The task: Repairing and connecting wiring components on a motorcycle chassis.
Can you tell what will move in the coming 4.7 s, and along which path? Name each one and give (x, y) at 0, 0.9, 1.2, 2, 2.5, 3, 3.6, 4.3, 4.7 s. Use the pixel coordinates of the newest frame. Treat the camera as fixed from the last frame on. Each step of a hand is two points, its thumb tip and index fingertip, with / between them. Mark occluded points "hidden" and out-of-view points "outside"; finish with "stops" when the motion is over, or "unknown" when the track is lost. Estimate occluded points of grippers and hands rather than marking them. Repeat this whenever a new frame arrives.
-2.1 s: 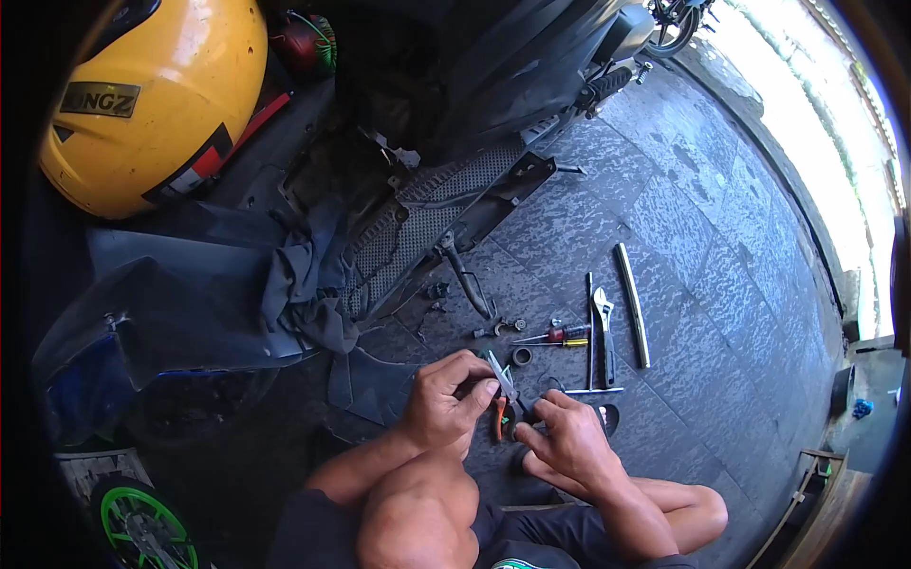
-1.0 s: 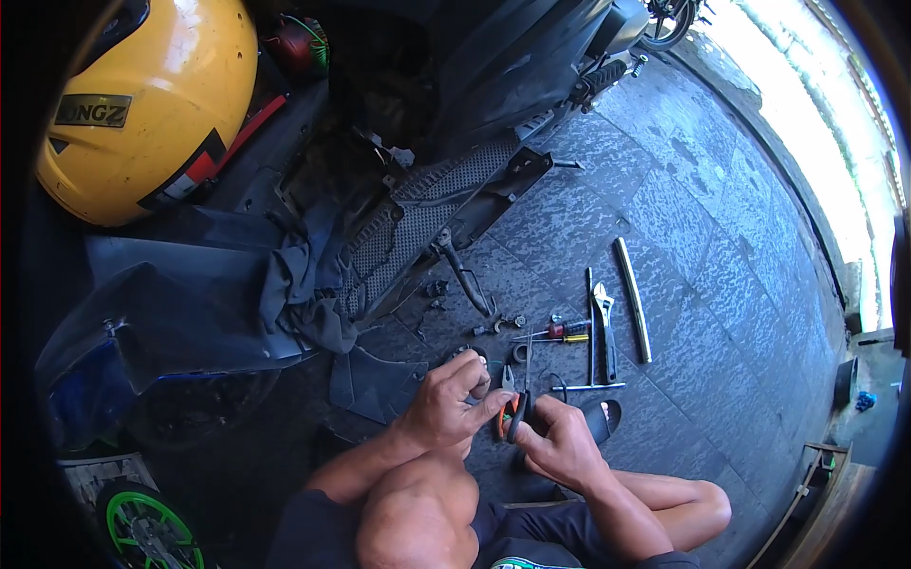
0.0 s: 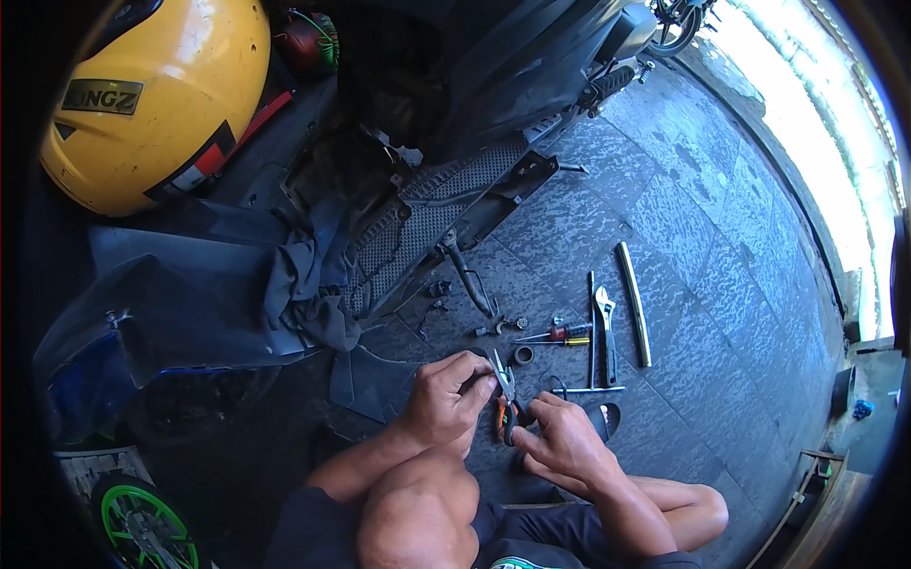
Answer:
black-handled scissors: (510, 397) (511, 396) (513, 398) (538, 392) (526, 388) (526, 392) stops
black-sleeved green wire piece: (492, 374) (492, 374) (496, 375) hidden hidden (474, 353) (490, 359) (493, 376) (505, 376)
left hand: (488, 376)/(490, 372) (492, 381)/(496, 377) (494, 381)/(500, 378) (501, 382)/(497, 359) (468, 358)/(488, 361) (468, 353)/(486, 348) (478, 359)/(492, 364) (494, 389)/(495, 397) (498, 391)/(501, 376)
right hand: (515, 435)/(533, 421) (515, 433)/(534, 419) (525, 431)/(542, 427) (525, 402)/(535, 416) (522, 406)/(535, 405) (528, 406)/(539, 408) (505, 369)/(501, 350) (522, 400)/(502, 383) (512, 388)/(518, 384)

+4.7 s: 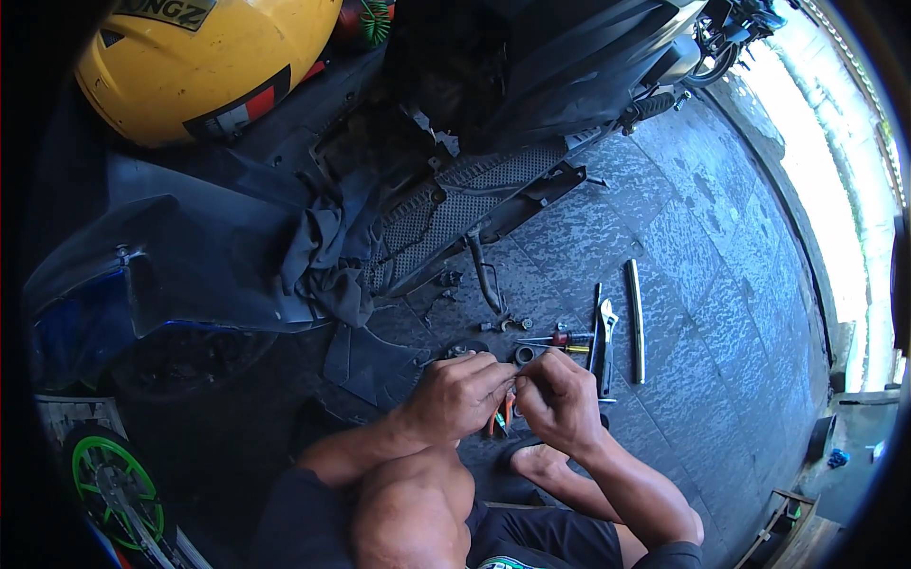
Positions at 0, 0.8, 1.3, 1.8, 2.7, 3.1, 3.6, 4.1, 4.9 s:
black-sleeved green wire piece: (517, 371) (524, 376) (522, 369) (522, 374) (526, 373) (530, 365) (504, 352) (498, 362) (501, 322)
left hand: (507, 385)/(513, 371) (515, 390)/(519, 377) (511, 381)/(516, 367) (507, 381)/(516, 370) (509, 386)/(520, 369) (508, 376)/(519, 363) (504, 326)/(508, 335) (469, 310)/(490, 326) (459, 259)/(471, 270)
right hand: (522, 384)/(528, 380) (533, 389)/(536, 382) (529, 392)/(532, 365) (530, 388)/(536, 374) (533, 377)/(532, 397) (551, 362)/(546, 388) (502, 384)/(505, 365) (523, 390)/(507, 385) (529, 362)/(515, 356)

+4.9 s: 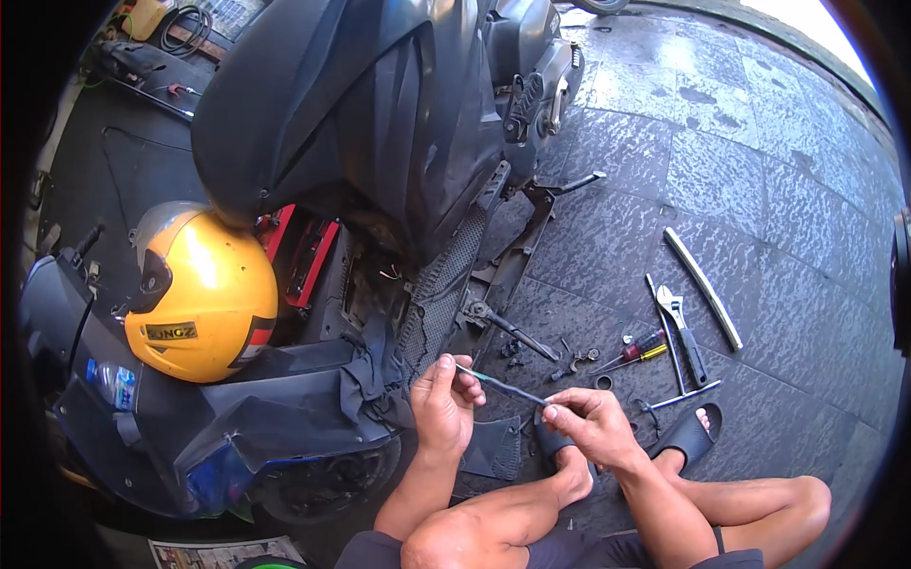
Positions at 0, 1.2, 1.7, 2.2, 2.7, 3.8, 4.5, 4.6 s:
black-sleeved green wire piece: (507, 388) (485, 318) (473, 322) (463, 328) (453, 325) (442, 325) (451, 317) (453, 309)
left hand: (444, 357)/(463, 359) (424, 329)/(354, 289) (404, 346)/(361, 307) (406, 354)/(366, 321) (404, 349)/(376, 342) (383, 397)/(367, 394) (396, 368)/(377, 361) (392, 364)/(372, 357)
right hand: (548, 412)/(542, 409) (516, 339)/(505, 340) (506, 342)/(494, 345) (498, 351)/(485, 351) (485, 350)/(473, 347) (476, 350)/(464, 348) (473, 344)/(466, 330) (474, 340)/(468, 319)

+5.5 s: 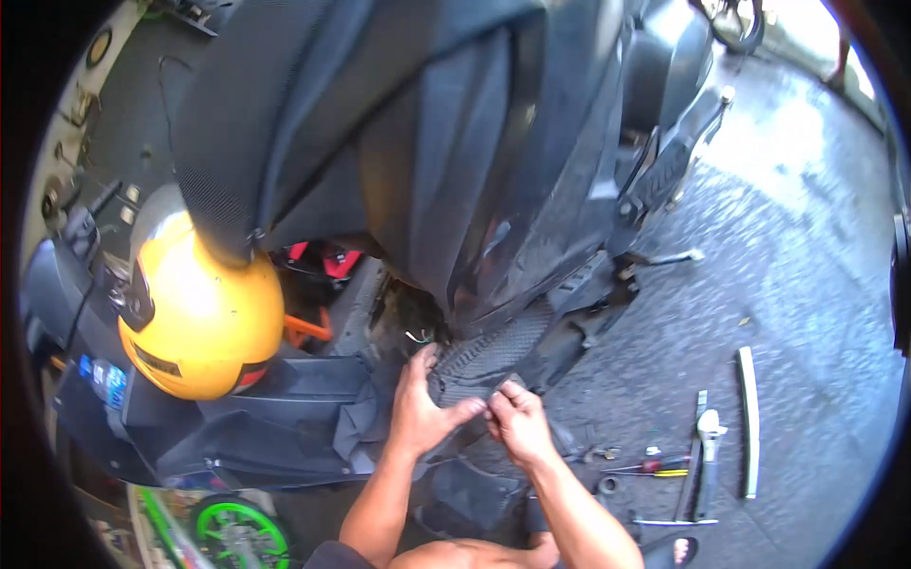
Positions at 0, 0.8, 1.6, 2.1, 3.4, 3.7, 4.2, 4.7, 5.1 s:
left hand: (476, 401)/(429, 347) (465, 334)/(455, 320) (473, 321)/(461, 311) (469, 320)/(455, 310) (460, 331)/(455, 314) stops
right hand: (489, 393)/(486, 402) (519, 365)/(514, 362) (516, 367)/(511, 372) (517, 369)/(512, 373) (513, 388)/(514, 381) (516, 395)/(523, 379) (515, 403)/(526, 381) (524, 398)/(532, 383) (516, 403)/(529, 386)

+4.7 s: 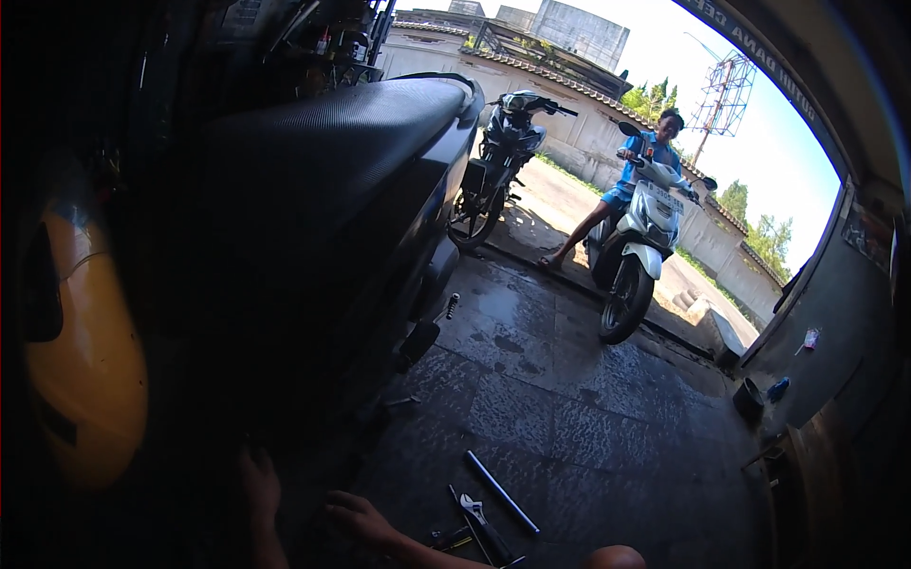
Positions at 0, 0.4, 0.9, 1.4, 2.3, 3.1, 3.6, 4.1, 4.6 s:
left hand: (260, 448)/(249, 441) (263, 449)/(253, 439) (269, 446)/(253, 433) (267, 441)/(247, 429) (247, 444)/(237, 432) (249, 447)/(237, 432) (248, 449)/(243, 437) (247, 442)/(241, 431) (247, 436)/(240, 423)
right hand: (328, 505)/(323, 497) (328, 506)/(325, 498) (332, 516)/(329, 508) (330, 515)/(326, 510) (322, 519)/(315, 518) (325, 514)/(319, 510) (325, 514)/(319, 504) (330, 512)/(322, 506) (337, 517)/(328, 507)

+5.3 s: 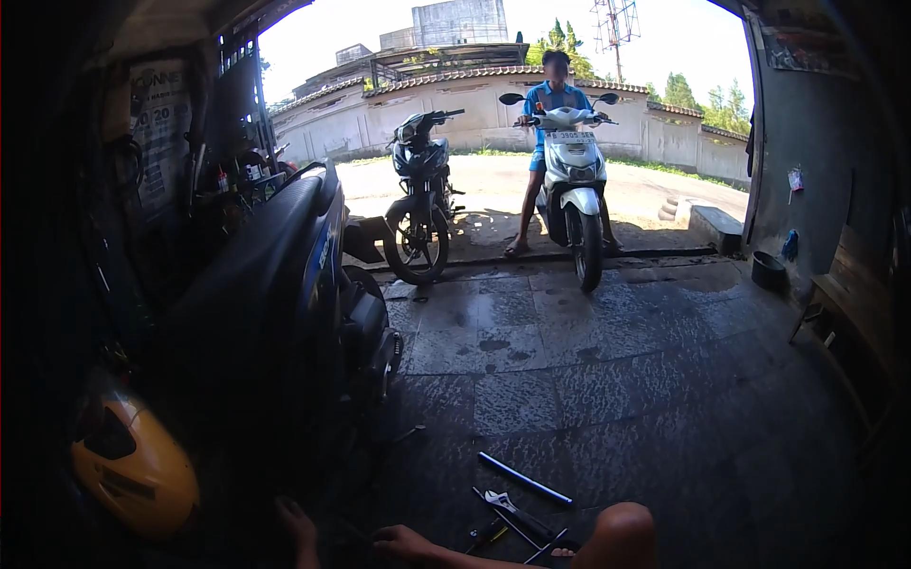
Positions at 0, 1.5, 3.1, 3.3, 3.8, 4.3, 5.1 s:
left hand: (291, 504)/(282, 495) (295, 508)/(288, 502) (307, 509)/(301, 503) (303, 515)/(296, 509) (306, 516)/(301, 513) (302, 514)/(295, 507) (299, 515)/(293, 507)
right hand: (374, 544)/(369, 539) (379, 549)/(375, 545) (370, 533)/(374, 524) (359, 533)/(364, 526) (361, 531)/(364, 523) stops

